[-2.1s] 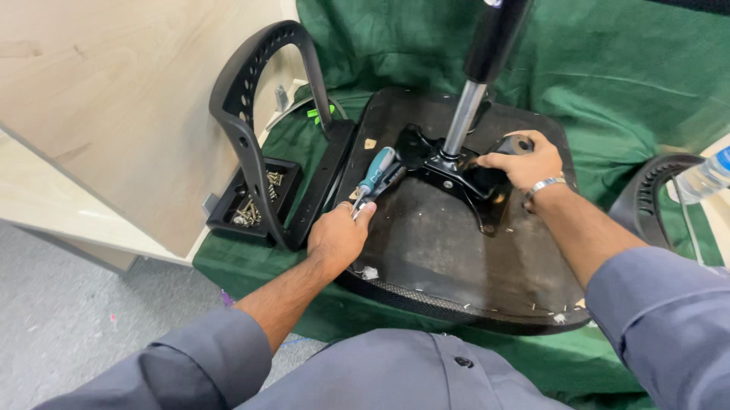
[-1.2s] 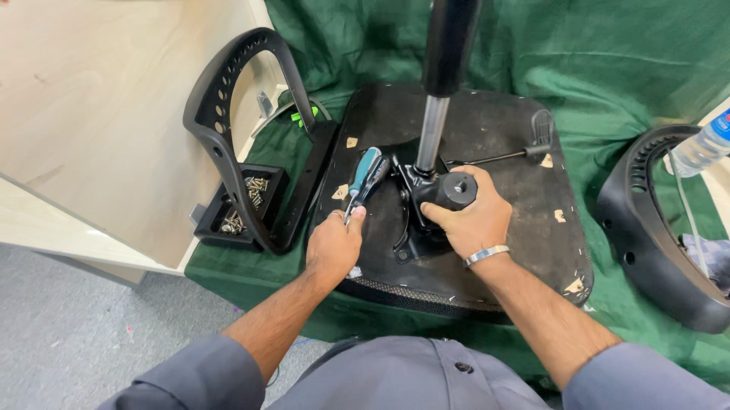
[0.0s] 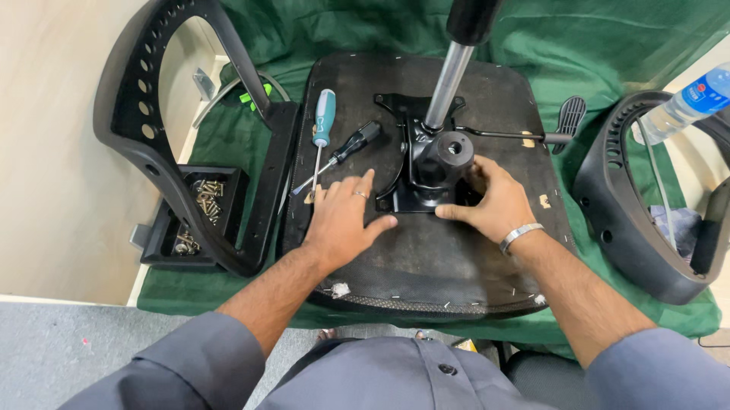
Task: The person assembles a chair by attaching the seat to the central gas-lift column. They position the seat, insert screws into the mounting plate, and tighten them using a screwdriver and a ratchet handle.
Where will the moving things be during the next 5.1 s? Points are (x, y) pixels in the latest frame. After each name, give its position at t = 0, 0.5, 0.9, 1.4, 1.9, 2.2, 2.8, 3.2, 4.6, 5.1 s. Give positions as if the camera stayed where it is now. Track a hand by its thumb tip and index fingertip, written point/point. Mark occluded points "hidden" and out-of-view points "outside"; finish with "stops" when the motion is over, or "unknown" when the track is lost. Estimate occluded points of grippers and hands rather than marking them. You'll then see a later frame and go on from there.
left hand: (391, 222)/(368, 172) (392, 218)/(389, 197) (393, 212)/(384, 194) (391, 215)/(385, 195) (391, 214)/(388, 194) (391, 213)/(386, 193) (391, 213)/(387, 193) (390, 213)/(387, 193) (394, 215)/(385, 195) (224, 225)/(218, 220)
right hand: (438, 210)/(467, 160) (478, 212)/(490, 194) (477, 208)/(492, 193) (484, 215)/(491, 197) (487, 213)/(491, 196) (485, 212)/(491, 195) (488, 213)/(491, 197) (487, 214)/(490, 197) (489, 214)/(493, 199) (332, 224)/(334, 217)

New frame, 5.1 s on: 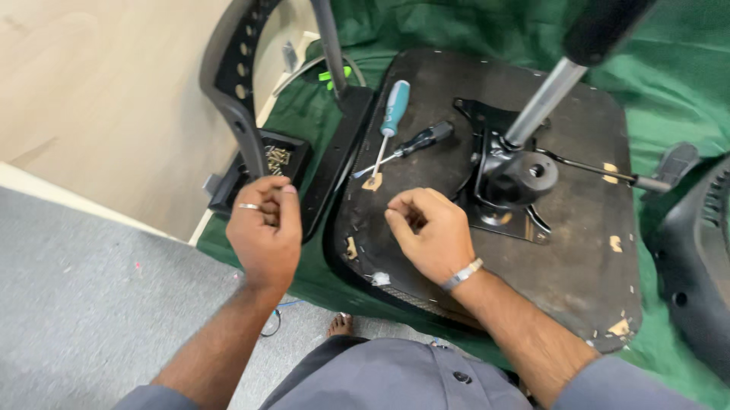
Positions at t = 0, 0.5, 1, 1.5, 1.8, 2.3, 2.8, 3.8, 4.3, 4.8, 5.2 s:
black-handled screwdriver: (407, 148) (407, 148) (407, 148) (407, 148) (407, 148) (407, 148) (407, 148) (407, 148) (417, 165) (502, 149) (494, 141)
brass screw: hidden hidden hidden (308, 149) (378, 174) (493, 224) (458, 204) (451, 205) (448, 205) (453, 207) (456, 203)
brass screw: hidden hidden hidden hidden hidden (425, 209) (417, 182) stops
left hand: (292, 190)/(287, 184) (254, 192)/(245, 179) (259, 182)/(253, 189) (262, 187)/(254, 191) (233, 167)/(232, 171) (425, 210)/(419, 207) (434, 205)/(433, 188) (453, 213)/(437, 208) (447, 214)/(444, 206) (451, 215)/(448, 204) (457, 214)/(450, 203)
right hand: (392, 213)/(396, 206) (293, 161)/(293, 147) (288, 166)/(289, 154) (306, 154)/(311, 149) (373, 180)/(381, 174) (485, 229)/(494, 214) (462, 208)/(464, 196) (438, 160)/(439, 135) (429, 170)/(425, 151) (511, 145)/(524, 113) (483, 129)/(513, 103)

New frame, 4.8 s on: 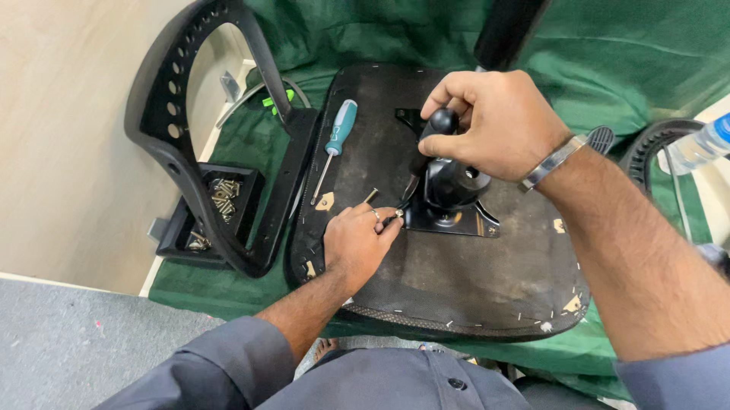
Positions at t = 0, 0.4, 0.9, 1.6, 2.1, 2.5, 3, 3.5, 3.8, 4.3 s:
black-handled screwdriver: (424, 154) (421, 146) (415, 150) (406, 138) (408, 139) (407, 136) (420, 140) (403, 156) (403, 154) (395, 150)
right hand: (430, 149)/(437, 118) (406, 137)/(430, 108) (401, 158)/(423, 94) (397, 152)/(423, 83) (399, 152)/(429, 82) (403, 147)/(427, 81) (417, 145)/(456, 70) (402, 168)/(415, 98) (401, 167)/(417, 94) (396, 164)/(404, 93)

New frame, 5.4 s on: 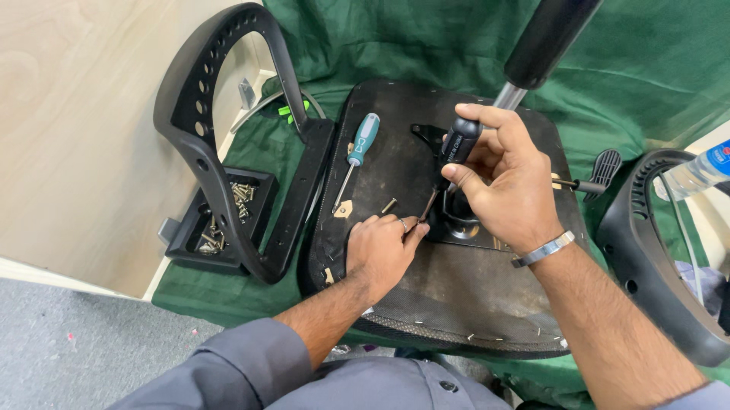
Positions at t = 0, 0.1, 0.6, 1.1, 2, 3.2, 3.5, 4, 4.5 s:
right hand: (448, 169)/(461, 109) (449, 168)/(462, 109) (449, 168)/(462, 109) (445, 159)/(462, 106) (447, 153)/(478, 119) (436, 166)/(462, 115) (434, 164)/(460, 116) (432, 162)/(473, 124) (430, 167)/(475, 133)

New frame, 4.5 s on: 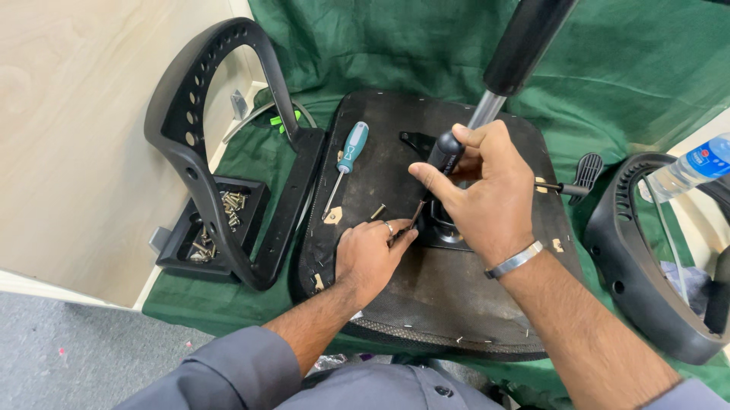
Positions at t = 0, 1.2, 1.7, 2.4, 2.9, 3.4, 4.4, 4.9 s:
teal-handled screwdriver: (346, 165) (351, 163) (417, 152) (457, 170) (446, 172) (439, 171) (442, 172) (432, 175)
black-handled screwdriver: (436, 171) (399, 168) stops
left hand: (414, 233)/(408, 225) (341, 208)/(328, 201) (384, 217)/(392, 220) (418, 232)/(412, 222) (417, 231)/(412, 222) (418, 230)/(411, 220) (410, 229)/(404, 204) (408, 231)/(403, 195)
right hand: (415, 169)/(456, 135) (399, 151)/(409, 143) (414, 128)/(433, 117) (437, 171)/(486, 110) (432, 173)/(468, 113) (439, 162)/(453, 104) (429, 147)/(457, 116) (415, 148)/(441, 116)

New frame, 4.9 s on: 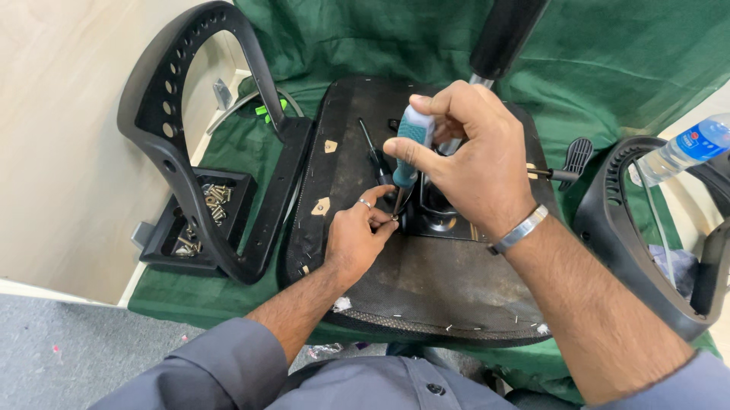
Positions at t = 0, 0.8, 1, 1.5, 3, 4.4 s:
right hand: (395, 140)/(421, 105) (398, 141)/(433, 114) (388, 136)/(435, 117) (401, 137)/(429, 111) (379, 141)/(414, 109) (397, 138)/(429, 112)

